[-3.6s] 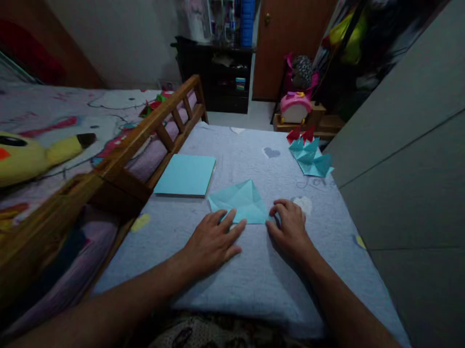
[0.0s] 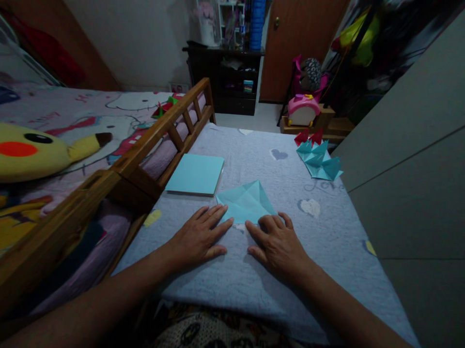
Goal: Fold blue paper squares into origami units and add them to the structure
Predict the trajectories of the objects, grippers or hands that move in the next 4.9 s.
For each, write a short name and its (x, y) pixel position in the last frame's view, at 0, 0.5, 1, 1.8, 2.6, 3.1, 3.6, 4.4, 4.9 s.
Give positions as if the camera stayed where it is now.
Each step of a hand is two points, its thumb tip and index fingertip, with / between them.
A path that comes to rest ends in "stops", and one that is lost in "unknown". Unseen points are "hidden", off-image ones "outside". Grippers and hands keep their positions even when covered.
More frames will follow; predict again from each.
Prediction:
left hand: (225, 250)/(233, 222) (216, 242)/(222, 223) (214, 232)/(222, 210) (219, 209)/(234, 208) (248, 225)/(245, 229) (244, 231)/(243, 238) (246, 231)/(244, 234) (236, 218)/(227, 226) (236, 218)/(228, 223)
right hand: (247, 247)/(246, 225) (269, 243)/(265, 228) (291, 236)/(287, 229) (276, 219)/(267, 220) (276, 223)/(269, 220) (278, 224)/(266, 204) (276, 221)/(270, 220) (277, 222)/(273, 222) (280, 224)/(275, 222)

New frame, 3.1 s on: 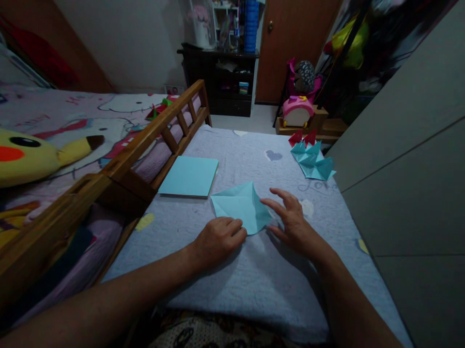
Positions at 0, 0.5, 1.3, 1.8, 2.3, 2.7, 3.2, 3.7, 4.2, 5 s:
left hand: (239, 232)/(237, 240) (240, 233)/(238, 236) (230, 220)/(221, 228) (230, 220)/(222, 226) (230, 218)/(225, 225) (231, 213)/(224, 218) (228, 212)/(223, 218) (228, 214)/(223, 220) (228, 214)/(226, 211) (248, 255)/(255, 223)
right hand: (273, 225)/(260, 205) (271, 222)/(265, 221) (271, 223)/(268, 223) (274, 225)/(270, 223) (272, 220)/(271, 224) stops

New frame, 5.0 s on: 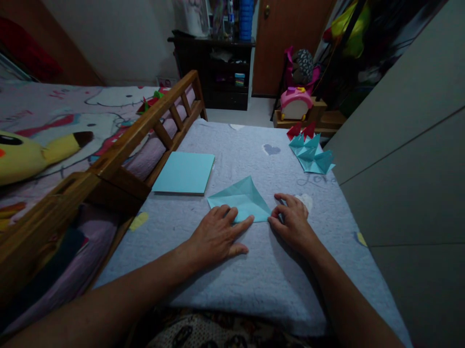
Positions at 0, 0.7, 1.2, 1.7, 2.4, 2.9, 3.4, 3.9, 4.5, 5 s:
left hand: (246, 251)/(253, 219) (246, 252)/(252, 219) (246, 252)/(253, 218) (236, 255)/(244, 222) (213, 251)/(218, 225) (209, 209)/(223, 192) (225, 205)/(236, 207) (234, 205)/(238, 187) (228, 223)/(234, 205) (228, 224)/(236, 222)
right hand: (271, 218)/(272, 221) (278, 216)/(278, 218) (262, 215)/(269, 198) (267, 217)/(270, 191) (279, 216)/(277, 192) (265, 222)/(261, 208) (275, 217)/(267, 218) (267, 223)/(254, 204) (274, 217)/(266, 214) (274, 215)/(268, 212)

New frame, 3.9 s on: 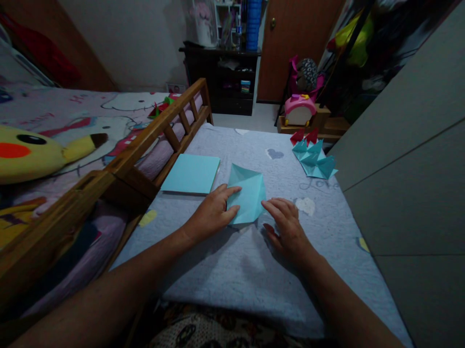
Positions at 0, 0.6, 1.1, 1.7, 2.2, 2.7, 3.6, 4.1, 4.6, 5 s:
creased blue paper square: (246, 194) (246, 204) (247, 205) (246, 204) (246, 204) (246, 204) (244, 203) (244, 203) (246, 202) (243, 210)
left hand: (237, 206)/(242, 189) (231, 223)/(238, 206) (232, 224)/(239, 222) (233, 227)/(237, 227) (237, 230)/(237, 230) (234, 227)/(237, 230) (234, 226)/(235, 230) (231, 219)/(233, 219) (232, 214)/(236, 204) (242, 234)/(247, 232)
right hand: (269, 224)/(257, 205) (276, 219)/(268, 216) (276, 217)/(270, 214) (276, 217)/(271, 213) (274, 218)/(267, 217) (276, 217)/(268, 215) (275, 218)/(269, 217) (272, 218)/(267, 219) (274, 218)/(270, 220) (278, 217)/(271, 217)

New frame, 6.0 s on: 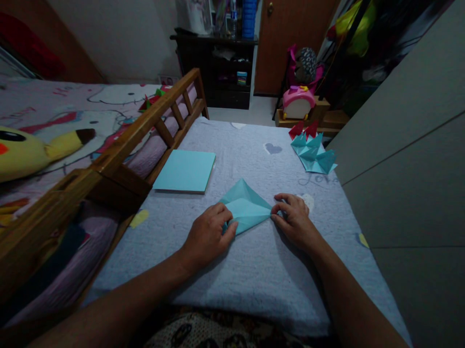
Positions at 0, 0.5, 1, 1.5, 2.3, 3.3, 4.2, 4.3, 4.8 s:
left hand: (235, 222)/(231, 229) (232, 221)/(229, 224) (231, 220)/(228, 224) (230, 220)/(233, 213) (238, 227)/(256, 222) (242, 229)/(256, 222) (229, 235)/(244, 227) (226, 237)/(241, 229) (222, 242)/(237, 234)
right hand: (274, 215)/(271, 216) (273, 213)/(272, 216) (274, 213)/(272, 215) (274, 213)/(272, 216) (274, 214)/(272, 215) (281, 209)/(279, 210) (263, 216)/(258, 198) (260, 217)/(255, 214) (253, 222)/(254, 224)

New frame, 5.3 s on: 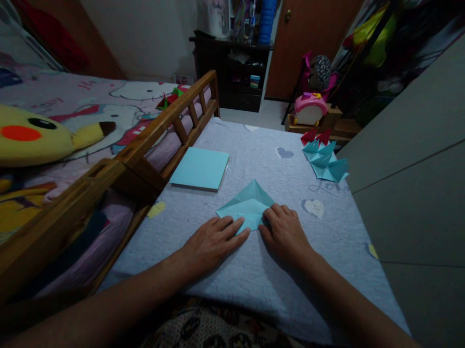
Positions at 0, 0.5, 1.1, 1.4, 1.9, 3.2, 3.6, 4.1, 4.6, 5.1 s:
creased blue paper square: (251, 207) (250, 207) (251, 208) (251, 210) (252, 209) (274, 205) (273, 215) (265, 207) (260, 216) (261, 216)
left hand: (231, 240)/(248, 233) (228, 242)/(242, 236) (220, 243)/(235, 241) (220, 240)/(232, 242) (230, 209)/(245, 206) (257, 212)/(258, 212) (247, 196)/(251, 194) (241, 200)/(249, 194) (237, 213)/(254, 209) (238, 216)/(247, 218)
right hand: (261, 224)/(264, 224) (257, 223)/(262, 214) (285, 216)/(285, 192) (294, 212)/(294, 193) (278, 221)/(270, 219) (293, 205)/(294, 196) (299, 210)/(300, 207) (297, 214)/(291, 207) (290, 230)/(270, 206) (287, 232)/(272, 219)

